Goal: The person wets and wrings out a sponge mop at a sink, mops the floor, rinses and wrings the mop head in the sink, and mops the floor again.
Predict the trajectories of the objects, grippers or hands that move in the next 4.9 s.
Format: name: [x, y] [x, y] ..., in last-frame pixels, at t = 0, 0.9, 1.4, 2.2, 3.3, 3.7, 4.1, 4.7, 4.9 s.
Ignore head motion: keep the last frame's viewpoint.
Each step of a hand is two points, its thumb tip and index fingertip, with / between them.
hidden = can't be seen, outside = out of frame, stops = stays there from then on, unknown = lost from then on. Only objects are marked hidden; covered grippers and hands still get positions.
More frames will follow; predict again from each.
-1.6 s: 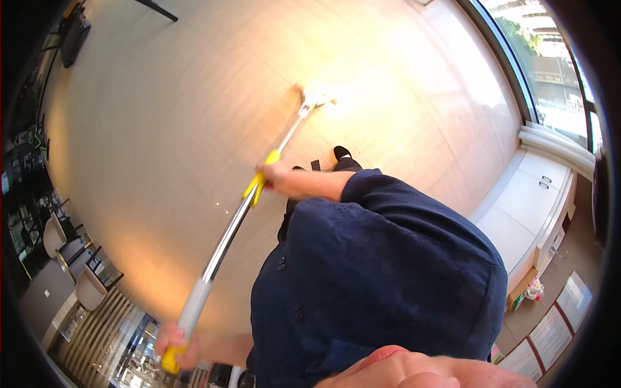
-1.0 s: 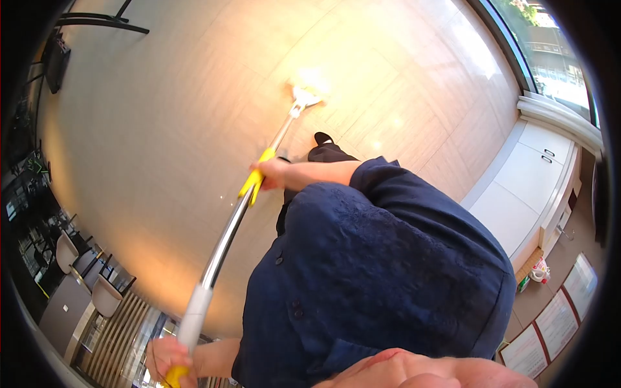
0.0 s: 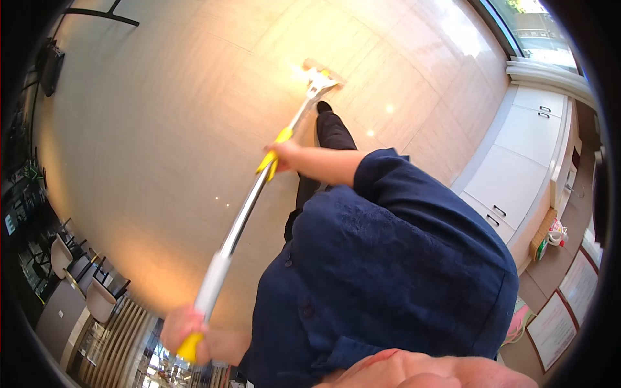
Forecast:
yellow and white sponge mop: [277, 146] [372, 137] [343, 141] [448, 149] [440, 203] [380, 275] [403, 247] [485, 208] [477, 221]
left hand: [205, 339]/[200, 328] [336, 324]/[330, 315] [345, 340]/[335, 331] [422, 266]/[427, 258] [414, 314]/[421, 308] outside [369, 369]/[366, 366] [466, 290]/[472, 284] [462, 312]/[465, 308]
right hand: [267, 149]/[273, 149] [340, 124]/[341, 127] [307, 126]/[311, 129] [409, 122]/[407, 127] [408, 173]/[405, 173] [351, 247]/[351, 244] [370, 224]/[371, 219] [458, 178]/[455, 179] [448, 198]/[444, 197]

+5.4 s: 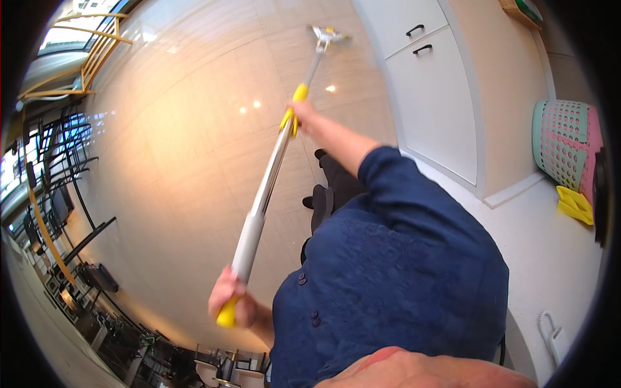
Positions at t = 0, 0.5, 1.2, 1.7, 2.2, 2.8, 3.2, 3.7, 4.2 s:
yellow and white sponge mop: [294, 109] [341, 145] [331, 191] [337, 199] [341, 207] [343, 186] [338, 189] [336, 202] [340, 133]
left hand: [243, 300]/[231, 292] [302, 313]/[300, 306] [288, 337]/[270, 326] [319, 309]/[318, 304] [320, 318]/[317, 309] [325, 311]/[316, 298] [320, 314]/[311, 301] [319, 327]/[309, 313] [339, 277]/[326, 259]
right hand: [286, 106]/[290, 107] [327, 129]/[328, 132] [315, 183]/[320, 178] [329, 204]/[336, 194] [332, 203]/[340, 195] [332, 184]/[337, 178] [327, 181]/[334, 175] [327, 205]/[333, 197] [325, 128]/[326, 136]

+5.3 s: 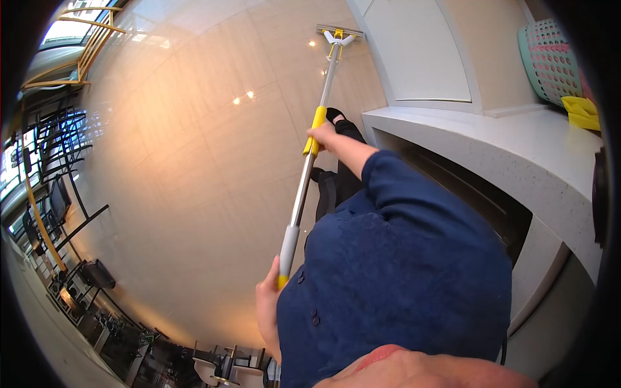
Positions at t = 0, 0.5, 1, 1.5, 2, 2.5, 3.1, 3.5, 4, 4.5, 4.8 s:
yellow and white sponge mop: [316, 126] [297, 172] outside [281, 89] [248, 12] [264, 115] [318, 51] [316, 191] [271, 236] [263, 228] [250, 285]
left hand: [287, 281]/[272, 262] [237, 345]/[227, 335] [260, 83]/[242, 78] outside [215, 81]/[210, 82] outside/[167, 384] [288, 198]/[285, 191] [263, 340]/[263, 338] outside [249, 365]/[244, 363] outside
right hand: [307, 136]/[313, 134] [287, 169]/[292, 167] [278, 19]/[283, 21] [282, 101]/[285, 102] [245, 37]/[252, 38] [265, 116]/[270, 117] [315, 55]/[317, 58] [322, 153]/[322, 153] [272, 198]/[275, 196] [271, 188]/[276, 186] [249, 244]/[253, 240]

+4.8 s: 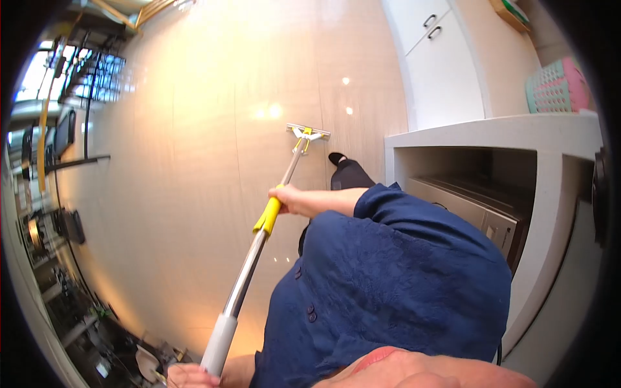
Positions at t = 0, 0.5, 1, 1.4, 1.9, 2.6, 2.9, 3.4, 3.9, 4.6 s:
yellow and white sponge mop: [271, 211] [302, 106] [296, 35] outside outside outside outside outside outside outside
left hand: outside [181, 353]/[154, 319] [173, 184]/[173, 176] [265, 35]/[264, 33] outside outside outside outside outside outside
right hand: [268, 194]/[271, 193] [329, 84]/[324, 88] [294, 21]/[298, 25] outside outside outside unknown

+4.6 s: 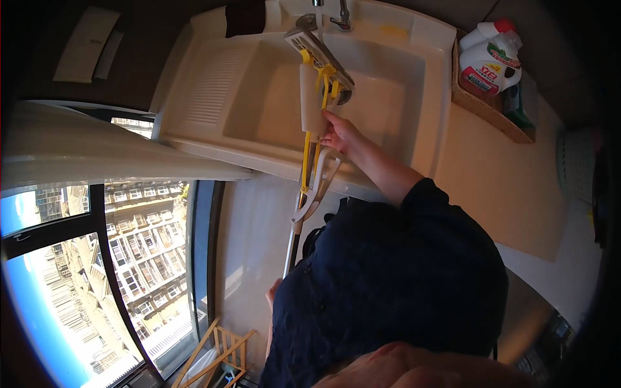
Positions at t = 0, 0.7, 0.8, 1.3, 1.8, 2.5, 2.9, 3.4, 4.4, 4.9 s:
yellow and white sponge mop: [301, 209] [298, 212] [304, 210] [292, 209] [277, 216] [304, 207] [303, 206] [302, 205] [303, 206] [292, 203]
left hand: [286, 283]/[286, 282] [287, 284]/[286, 288] [288, 283]/[287, 286] [288, 282]/[287, 287] [278, 286]/[275, 293] [279, 277]/[274, 282] [286, 280]/[283, 286] [283, 279]/[281, 284] [275, 278]/[273, 281] [281, 275]/[280, 278]
right hand: [324, 110]/[316, 118] [325, 114]/[316, 119] [335, 117]/[327, 122] [317, 106]/[309, 112] [296, 110]/[290, 114] [347, 118]/[338, 122] [337, 114]/[329, 117] [327, 117]/[325, 115] [311, 108]/[319, 106] [283, 108]/[288, 105]

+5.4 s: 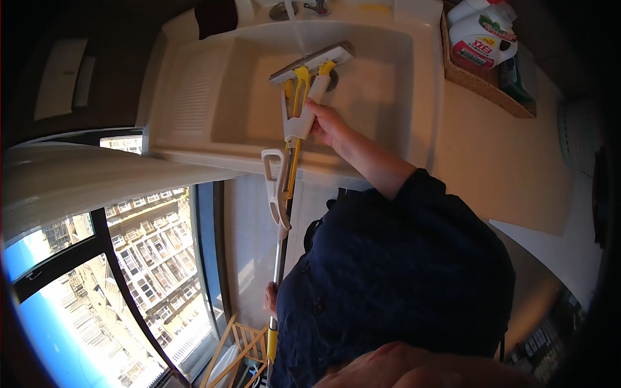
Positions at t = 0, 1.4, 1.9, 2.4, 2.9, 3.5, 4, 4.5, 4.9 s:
yellow and white sponge mop: [285, 211] [294, 218] [295, 214] [308, 218] [289, 215] [287, 211] [288, 205] stops
left hand: [278, 287]/[274, 284] [288, 287]/[294, 296] [289, 290]/[293, 297] [285, 292]/[289, 299] [296, 291]/[299, 296] [284, 287]/[287, 295] [282, 282]/[288, 292] [279, 293]/[275, 300] [281, 296]/[276, 302]
right hand: [309, 99]/[302, 108] [259, 267]/[223, 249] [289, 154]/[276, 150] [308, 166]/[291, 160] [277, 171]/[265, 175] [266, 177]/[247, 171] [258, 247]/[219, 227] [324, 27]/[318, 20] [305, 13]/[304, 12]

